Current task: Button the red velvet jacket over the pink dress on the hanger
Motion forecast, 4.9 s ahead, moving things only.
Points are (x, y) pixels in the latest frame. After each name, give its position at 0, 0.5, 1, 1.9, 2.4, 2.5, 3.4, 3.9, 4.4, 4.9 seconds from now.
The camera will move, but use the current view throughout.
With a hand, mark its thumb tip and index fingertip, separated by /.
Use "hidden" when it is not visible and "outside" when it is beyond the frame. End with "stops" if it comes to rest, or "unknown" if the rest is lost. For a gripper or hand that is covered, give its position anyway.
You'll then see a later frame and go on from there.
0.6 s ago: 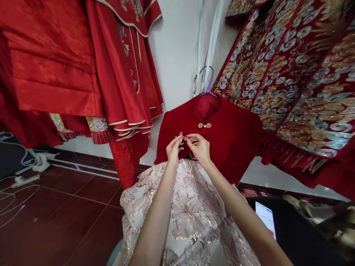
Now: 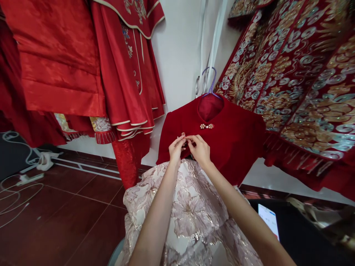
left hand: (186, 140)/(185, 136) (186, 139)/(186, 137) (180, 143)/(183, 139) (179, 156)/(182, 151) (180, 157)/(184, 152) (181, 156)/(184, 151) (184, 156)/(184, 153) (181, 156)/(183, 153) (177, 158)/(178, 148) (184, 156)/(184, 154)
right hand: (190, 141)/(186, 139) (190, 141)/(187, 138) (192, 149)/(190, 141) (199, 164)/(198, 158) (196, 158)/(197, 158) (196, 158)/(197, 158) (188, 154)/(189, 154) (187, 156)/(188, 156) (195, 168)/(195, 159) (219, 157)/(217, 151)

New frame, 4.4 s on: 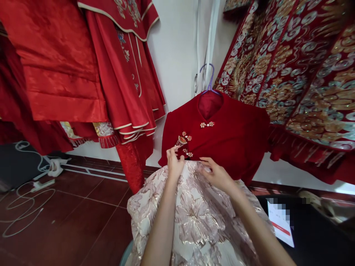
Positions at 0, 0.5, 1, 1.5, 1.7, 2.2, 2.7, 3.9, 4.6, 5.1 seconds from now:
red velvet jacket: (213, 137) (213, 136) (215, 133) (215, 133) (214, 134) (208, 129) (210, 129) (225, 120) (244, 133) (221, 103)
left hand: (181, 157)/(181, 147) (187, 155)/(187, 153) (193, 155)/(192, 155) (198, 154)/(196, 155) (201, 158)/(200, 159) (187, 137)/(189, 136) (196, 136)/(199, 138) (211, 120)/(209, 121) (191, 120)/(189, 122) (188, 115)/(185, 114)
right hand: (199, 166)/(199, 157) (223, 154)/(221, 148) (206, 159)/(204, 153) (200, 159)/(202, 152) (199, 160)/(203, 153) (204, 164)/(207, 159) (211, 168)/(214, 165) (212, 170)/(216, 144) (201, 126)/(223, 118) (241, 116)/(256, 108)

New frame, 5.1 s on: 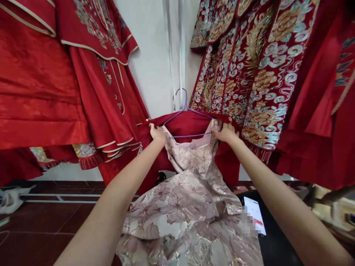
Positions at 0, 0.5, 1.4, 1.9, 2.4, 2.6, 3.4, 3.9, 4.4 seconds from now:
red velvet jacket: (191, 126) (185, 132) (164, 172) stops
pink floral dress: (191, 207) (191, 207) (187, 203) (189, 203) (190, 204) (192, 204) (192, 199) (185, 196) (184, 193)
right hand: (212, 130)/(223, 123) (207, 124)/(218, 123) (218, 123)/(220, 126) (218, 147)/(216, 146) (230, 142)/(232, 135) (234, 141)/(239, 131) (221, 123)/(221, 111) (209, 125)/(211, 125) (212, 121)/(214, 122)

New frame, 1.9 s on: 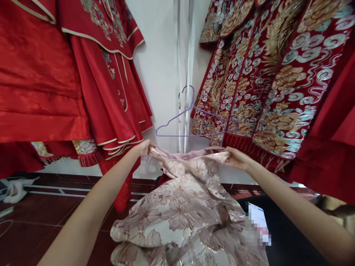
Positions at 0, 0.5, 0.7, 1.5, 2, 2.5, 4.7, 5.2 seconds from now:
red velvet jacket: (163, 180) (163, 180) (163, 180) (163, 180) (163, 180) (163, 180) hidden (163, 167)
pink floral dress: (191, 207) (194, 208) (195, 208) (194, 204) (188, 201) (187, 196) (190, 196) (190, 196)
left hand: (155, 145)/(157, 144) (168, 133)/(172, 137) (167, 135)/(171, 136) (168, 136)/(168, 138) (155, 132)/(154, 133) (165, 118)/(166, 120) unknown
right hand: (224, 149)/(223, 147) (239, 145)/(240, 137) (243, 143)/(249, 133) (230, 123)/(231, 110) (216, 124)/(218, 125) (220, 120)/(222, 121) unknown

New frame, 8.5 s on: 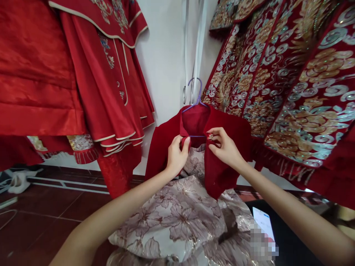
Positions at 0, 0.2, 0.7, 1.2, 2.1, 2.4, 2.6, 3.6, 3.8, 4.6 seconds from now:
red velvet jacket: (214, 148) (205, 157) (206, 155) (205, 155) (206, 156) (206, 156) (206, 156) (205, 145) (208, 148) (204, 148)
left hand: (188, 140)/(189, 141) (204, 142)/(202, 143) (197, 143)/(191, 137) (198, 144)/(197, 134) (200, 138)/(200, 135) (200, 138)/(200, 135) (199, 138)/(199, 135) (204, 161)/(207, 155) (214, 159)/(216, 156) (179, 161)/(174, 151)
right hand: (210, 147)/(208, 135) (204, 150)/(204, 141) (204, 138)/(201, 134) (204, 136)/(200, 133) (201, 136)/(207, 133) (201, 137)/(208, 131) (200, 138)/(208, 132) (221, 163)/(221, 158) (224, 165)/(222, 159) (188, 163)/(185, 158)

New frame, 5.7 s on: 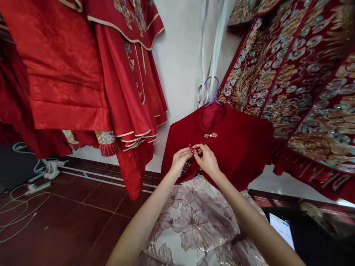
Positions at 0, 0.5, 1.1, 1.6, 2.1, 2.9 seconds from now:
left hand: (193, 154)/(191, 148) (193, 151)/(194, 149) (193, 152)/(194, 152) (195, 178)/(193, 171) (197, 179)/(195, 171) (199, 176)/(198, 173)
right hand: (196, 153)/(193, 149) (196, 152)/(194, 149) (199, 148)/(196, 145) (203, 175)/(203, 171) stops

